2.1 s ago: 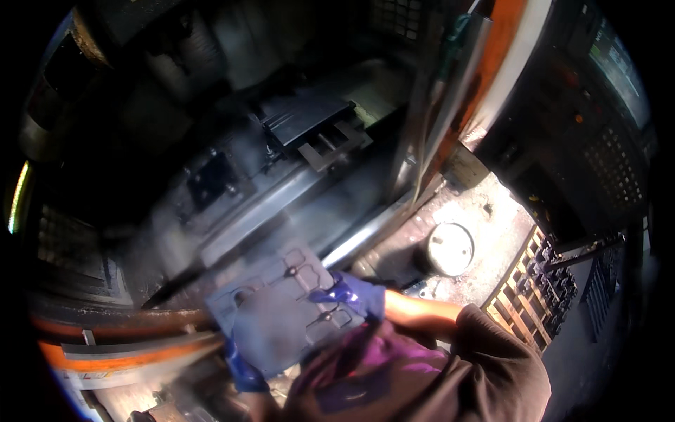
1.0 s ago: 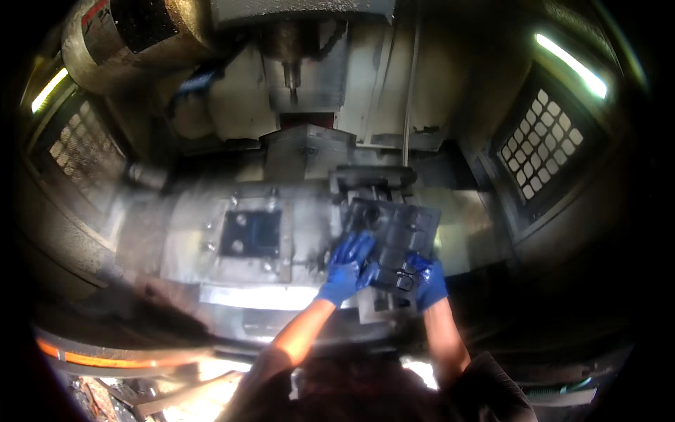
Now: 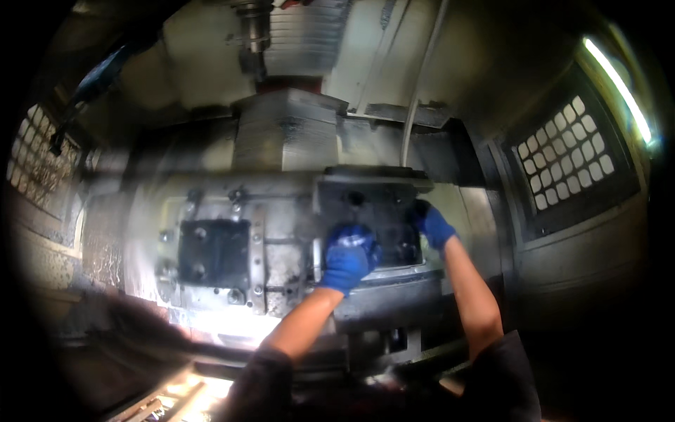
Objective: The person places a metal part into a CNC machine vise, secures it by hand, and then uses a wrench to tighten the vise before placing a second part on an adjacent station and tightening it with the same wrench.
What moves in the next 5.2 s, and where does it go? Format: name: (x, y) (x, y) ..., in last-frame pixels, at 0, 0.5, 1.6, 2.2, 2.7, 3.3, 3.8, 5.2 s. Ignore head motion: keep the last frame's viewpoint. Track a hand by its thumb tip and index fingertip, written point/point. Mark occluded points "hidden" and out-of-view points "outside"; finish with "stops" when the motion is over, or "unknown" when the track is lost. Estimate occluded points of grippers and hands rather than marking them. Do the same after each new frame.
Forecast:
dark ribbed cast metal plate: (371, 225) (367, 220) (366, 226) (369, 227) (369, 224) (322, 338) outside outside
left hand: (377, 248)/(368, 239) (376, 247)/(364, 236) (325, 147)/(317, 133) (328, 160)/(318, 155) (325, 213)/(324, 217) (242, 316)/(250, 298) outside outside
right hand: (409, 215)/(408, 207) (405, 223)/(411, 207) (380, 229)/(390, 201) (390, 230)/(397, 202) (402, 212)/(405, 213) (381, 340)/(378, 319) outside/(283, 421) outside/(301, 418)

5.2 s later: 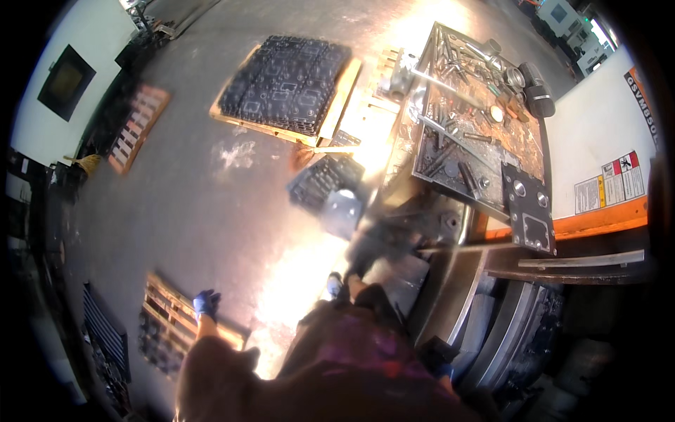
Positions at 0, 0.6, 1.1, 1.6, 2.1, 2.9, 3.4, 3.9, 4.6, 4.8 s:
dark ribbed cast metal plate: (435, 353) (387, 267) (320, 199) (315, 175) (319, 178) (319, 178) hidden hidden hidden hidden
dark ribbed cast metal plate: (340, 215) (340, 215) (340, 215) (340, 215) (337, 220) (329, 211) (309, 232) (395, 374) (503, 369) (501, 383)
left hand: (207, 288)/(215, 287) (301, 175)/(301, 175) (215, 193)/(219, 200) (215, 208)/(216, 214) (220, 206)/(221, 212) (220, 197)/(223, 199) (316, 206)/(318, 210) (386, 336)/(383, 338) (518, 346)/(522, 343) (519, 366)/(523, 363)
right hand: (432, 356)/(435, 360) (401, 287)/(401, 286) (331, 209)/(332, 212) (308, 188)/(315, 186) (333, 235)/(336, 242) (330, 213)/(331, 217) (324, 247)/(327, 247) (406, 412)/(418, 417) (480, 395)/(488, 396) (472, 402)/(484, 402)

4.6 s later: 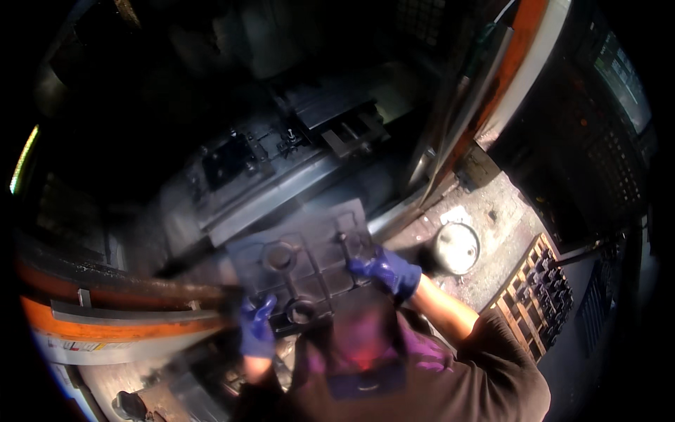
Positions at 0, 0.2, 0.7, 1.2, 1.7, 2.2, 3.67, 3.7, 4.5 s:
dark ribbed cast metal plate: (304, 268) (311, 200) (325, 54) (294, 49) (281, 62) (285, 65) (285, 51) stops
left hand: (272, 298)/(263, 284) (281, 252)/(273, 238) (306, 123)/(282, 103) (314, 97)/(299, 84) (310, 89)/(308, 85) (309, 92)/(310, 88) (267, 72)/(257, 68) (268, 70)/(258, 66) (279, 97)/(266, 90)
right hand: (357, 289)/(347, 265) (364, 242)/(349, 223) (372, 121)/(362, 125) (333, 71)/(330, 69) (316, 67)/(315, 71) (324, 76)/(322, 77) (312, 85)/(304, 71) (313, 85)/(305, 71) (297, 46)/(296, 34)

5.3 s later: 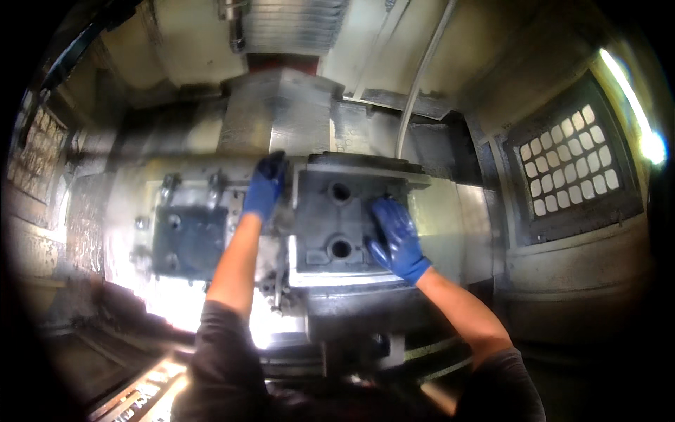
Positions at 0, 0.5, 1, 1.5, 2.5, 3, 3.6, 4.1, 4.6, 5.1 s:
dark ribbed cast metal plate: (351, 223) (357, 222) (356, 222) (354, 221) (354, 222) (356, 222) (361, 222) (365, 220) (352, 226) (357, 230)
left hand: (285, 172)/(284, 155) (305, 201)/(301, 180) (301, 204)/(295, 181) (301, 201)/(298, 179) (315, 143)/(301, 127) (315, 135)/(305, 115) (310, 233)/(306, 203) (310, 227)/(302, 198) (312, 249)/(297, 241) (280, 301)/(276, 297)
right hand: (372, 239)/(378, 206) (376, 237)/(378, 206) (374, 236)/(375, 208) (376, 236)/(380, 204) (383, 231)/(398, 191) (377, 235)/(393, 201) (375, 144)/(391, 122) (393, 137)/(410, 119) (395, 234)/(404, 238) (391, 296)/(387, 294)

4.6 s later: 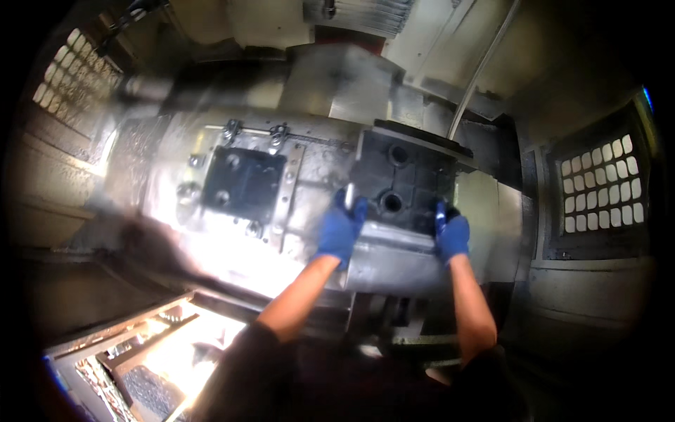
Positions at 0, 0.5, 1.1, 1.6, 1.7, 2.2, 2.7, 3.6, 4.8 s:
long steel wrench: hidden hidden (290, 300) (377, 347) (386, 351) (381, 370) (414, 369) (427, 338) (404, 380)
left hand: (363, 200)/(349, 193) (318, 251)/(315, 248) (271, 335)/(278, 326) (232, 347)/(229, 333) (219, 349)/(223, 340) (196, 338)/(211, 323) (237, 337)/(236, 328) (238, 348)/(241, 342) (251, 338)/(250, 332)
right hand: (437, 204)/(443, 212) (426, 257)/(423, 254) (309, 353)/(297, 335) (399, 346)/(405, 338) (407, 348)/(417, 341) (403, 371)/(401, 363) (426, 369)/(434, 363) (434, 333)/(437, 329) (410, 379)/(412, 352)

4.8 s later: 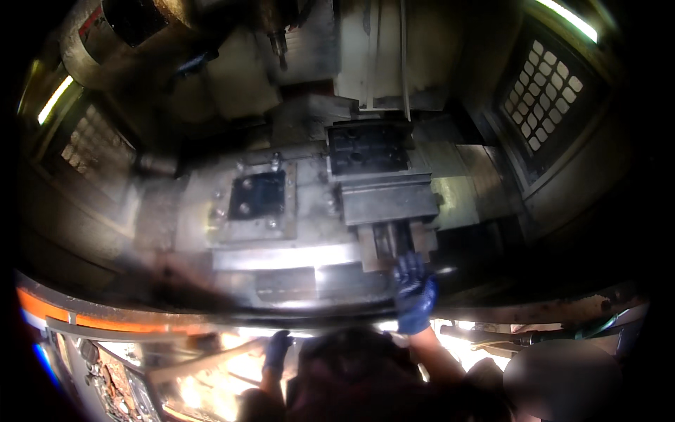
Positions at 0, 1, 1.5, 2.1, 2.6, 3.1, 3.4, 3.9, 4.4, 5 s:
long steel wrench: (422, 273) (390, 298) (398, 297) hidden hidden hidden hidden hidden hidden hidden
left hand: (291, 340)/(289, 334) (254, 363)/(252, 358) (298, 303)/(303, 297) (334, 109)/(330, 101) (346, 113)/(338, 101) (342, 160)/(340, 140) (340, 159)/(335, 141) (343, 154)/(337, 135) (340, 151)/(332, 133) (341, 158)/(321, 154)
right hand: (428, 272)/(418, 252) (376, 310)/(380, 311) (394, 294)/(400, 296) (392, 148)/(401, 133) (387, 145)/(393, 125) (377, 112)/(385, 103) (435, 119)/(442, 107) (377, 114)/(385, 103) (371, 111)/(379, 99) (453, 245)/(458, 240)

